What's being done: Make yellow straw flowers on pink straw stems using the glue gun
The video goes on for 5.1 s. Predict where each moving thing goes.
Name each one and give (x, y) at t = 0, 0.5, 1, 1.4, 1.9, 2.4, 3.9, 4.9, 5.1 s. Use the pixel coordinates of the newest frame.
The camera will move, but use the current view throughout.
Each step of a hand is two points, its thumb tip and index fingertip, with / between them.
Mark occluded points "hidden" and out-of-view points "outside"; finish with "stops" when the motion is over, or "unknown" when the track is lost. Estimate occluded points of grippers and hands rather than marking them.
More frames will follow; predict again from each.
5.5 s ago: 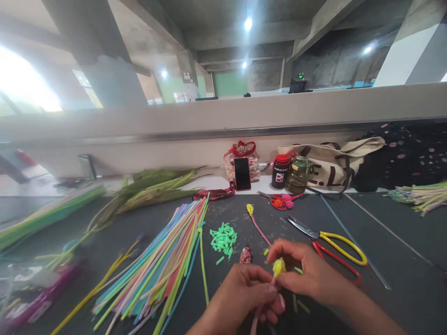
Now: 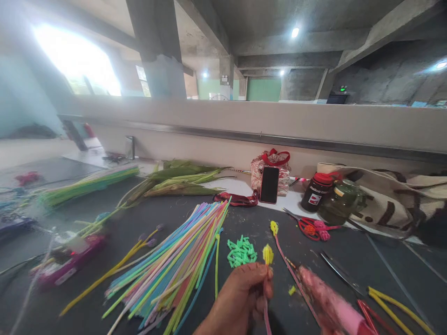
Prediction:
yellow straw flower on pink stem: (267, 257) (233, 242) (266, 265) (280, 276) (283, 276) (288, 281) (287, 280) stops
pink glue gun: (339, 310) (277, 309) outside stops
short yellow straw piece: hidden hidden hidden hidden hidden (311, 309) (290, 286) (288, 283) (287, 284)
left hand: (267, 268)/(270, 280) (241, 266)/(235, 268) (272, 285)/(267, 297) (283, 295)/(282, 308) (282, 293)/(283, 305) (287, 295)/(290, 307) (286, 289)/(290, 312) (284, 289)/(286, 307) (285, 294)/(286, 306)
right hand: (308, 285)/(288, 278) (283, 330)/(280, 316) (346, 315)/(339, 321) (344, 328)/outside outside (326, 310)/(320, 322) (295, 286)/(294, 291) (295, 282)/(293, 285) (294, 281)/(292, 285)

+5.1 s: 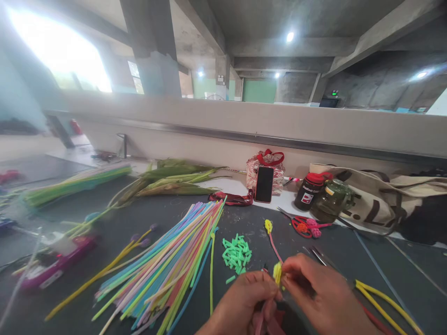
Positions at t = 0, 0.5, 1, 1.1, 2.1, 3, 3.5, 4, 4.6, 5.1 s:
yellow straw flower on pink stem: (277, 274) (269, 268) (278, 272) (278, 272) (273, 268) (276, 269) (274, 265) (267, 262) (272, 261) (273, 262)
left hand: (278, 289)/(279, 300) (264, 276)/(266, 298) (271, 277)/(269, 317) (271, 277)/(267, 318) (267, 271)/(265, 308) (272, 279)/(271, 299) (273, 274)/(275, 290) (265, 269)/(264, 287) (268, 268)/(270, 298) (267, 267)/(267, 282)
right hand: (287, 277)/(284, 280) (294, 274)/(291, 271) (275, 288)/(272, 282) (275, 287)/(272, 280) (271, 287)/(267, 275) (275, 278)/(272, 276) (271, 278)/(270, 275) (269, 279)/(266, 276) (274, 276)/(265, 273) (269, 275)/(266, 270)

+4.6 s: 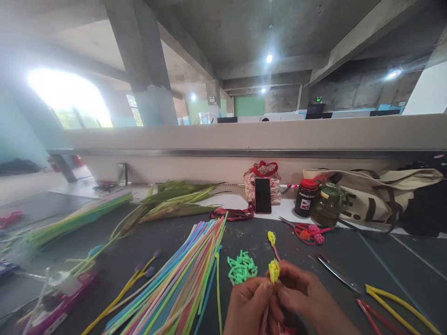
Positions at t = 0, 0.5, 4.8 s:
yellow straw flower on pink stem: (274, 273) (275, 274) (263, 264)
left hand: (270, 281)/(277, 312) (270, 280)/(272, 297) (266, 276)/(263, 289)

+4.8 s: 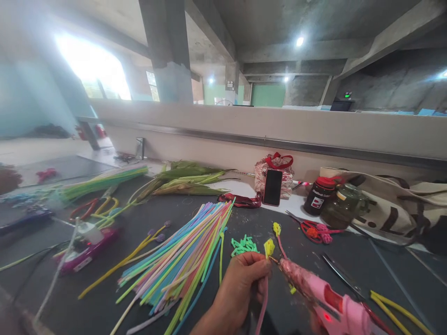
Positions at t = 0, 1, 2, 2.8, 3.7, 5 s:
yellow straw flower on pink stem: (269, 249) (262, 243) (285, 265) (287, 271) stops
pink glue gun: (335, 305) (277, 309) (289, 317) stops
short yellow straw piece: hidden hidden hidden hidden (302, 279) (290, 278)
left hand: (272, 261)/(266, 272) (264, 254)/(259, 264) (286, 282)/(281, 285) (288, 290)/(285, 292) (291, 286)/(287, 288) (295, 287)/(285, 285)
right hand: (283, 277)/(276, 269) (288, 323)/(283, 303) (353, 314)/outside (330, 326)/outside (302, 274)/(305, 278) (294, 278)/(294, 287)

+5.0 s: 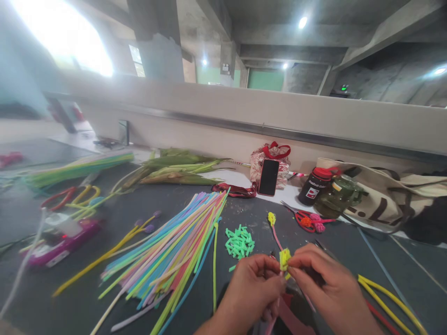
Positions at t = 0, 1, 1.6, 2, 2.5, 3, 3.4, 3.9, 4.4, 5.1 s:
yellow straw flower on pink stem: (284, 261) (281, 262) (280, 259) (275, 253) (285, 263) (280, 258) (267, 242) (253, 229) (259, 236) (262, 238)
pink glue gun: (288, 316) (288, 316) (288, 316) (288, 316) (288, 316) (288, 316) (288, 316) (307, 300) (330, 282) (313, 282)
left hand: (292, 278)/(282, 276) (285, 268)/(279, 278) (280, 270)/(275, 278) (277, 264)/(272, 272) (281, 274)/(276, 293) (277, 266)/(273, 283) (271, 255)/(266, 268) (253, 241)/(252, 253) (261, 245)/(263, 263) (265, 248)/(262, 260)
right hand: (291, 269)/(290, 277) (296, 272)/(285, 263) (281, 270)/(279, 244) (280, 270)/(275, 248) (286, 286)/(279, 277) (278, 275)/(274, 269) (289, 279)/(286, 287) unknown

